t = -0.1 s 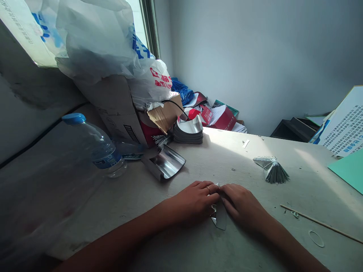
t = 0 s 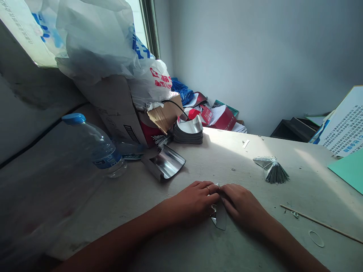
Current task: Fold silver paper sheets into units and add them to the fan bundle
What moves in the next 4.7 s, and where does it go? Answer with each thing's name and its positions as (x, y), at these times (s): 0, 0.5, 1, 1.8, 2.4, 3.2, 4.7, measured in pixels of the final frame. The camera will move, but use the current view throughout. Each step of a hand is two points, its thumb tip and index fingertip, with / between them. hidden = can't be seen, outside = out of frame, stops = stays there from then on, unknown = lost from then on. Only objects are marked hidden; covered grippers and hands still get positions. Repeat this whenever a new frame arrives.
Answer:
right hand: (223, 198)/(221, 200) (223, 198)/(221, 199) (223, 198)/(221, 200) (223, 199)/(222, 201) (224, 200)/(223, 202) (225, 190)/(224, 193) (226, 189)/(224, 192)

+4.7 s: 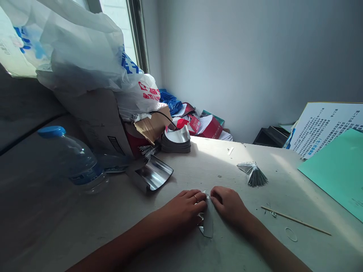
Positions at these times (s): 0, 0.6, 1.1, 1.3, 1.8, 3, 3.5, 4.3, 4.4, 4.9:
right hand: (213, 198)/(212, 200) (209, 197)/(203, 197) (211, 194)/(205, 190) (211, 194)/(205, 190) (213, 196)/(206, 190) (214, 200)/(208, 195) (214, 201)/(208, 195) (213, 201)/(213, 206) (213, 200)/(213, 206) (217, 205)/(213, 209)

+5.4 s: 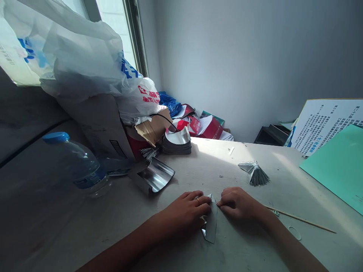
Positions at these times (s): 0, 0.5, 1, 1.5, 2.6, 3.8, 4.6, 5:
partly folded silver paper sheet: (211, 219) (211, 220) (208, 215) (207, 212) stops
left hand: (203, 222)/(209, 215) (203, 222)/(209, 215) (202, 218)/(209, 210) (204, 215)/(210, 210) (201, 215)/(211, 209) (202, 215)/(211, 209) (202, 212)/(211, 207) (203, 212)/(212, 207)
right hand: (221, 207)/(220, 211) (222, 209)/(224, 211) (215, 242)/(211, 219) (213, 221)/(210, 224) (213, 228)/(208, 228) stops

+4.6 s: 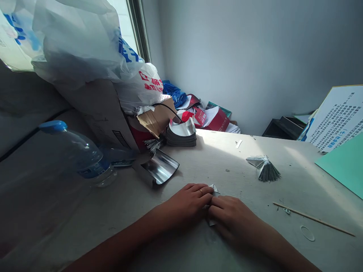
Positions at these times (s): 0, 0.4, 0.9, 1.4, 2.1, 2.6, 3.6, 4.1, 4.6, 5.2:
left hand: (207, 206)/(216, 201) (208, 207)/(217, 202) (208, 207)/(216, 203) (210, 209)/(215, 204) (212, 214)/(215, 205) (214, 217)/(214, 205) (213, 223)/(215, 204) (214, 222)/(216, 202) stops

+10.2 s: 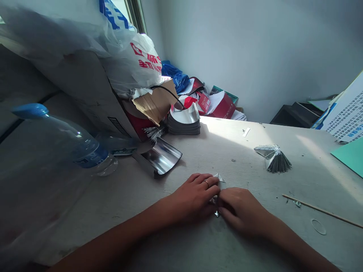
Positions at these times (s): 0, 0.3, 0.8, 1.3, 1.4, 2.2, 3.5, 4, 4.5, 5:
right hand: (222, 207)/(226, 212) (225, 208)/(227, 212) (223, 206)/(223, 209) (223, 206)/(223, 206) (223, 205)/(223, 205) (222, 204)/(222, 204) (220, 210)/(224, 207) (219, 209)/(225, 208) (219, 208)/(224, 209) (220, 209)/(225, 211)

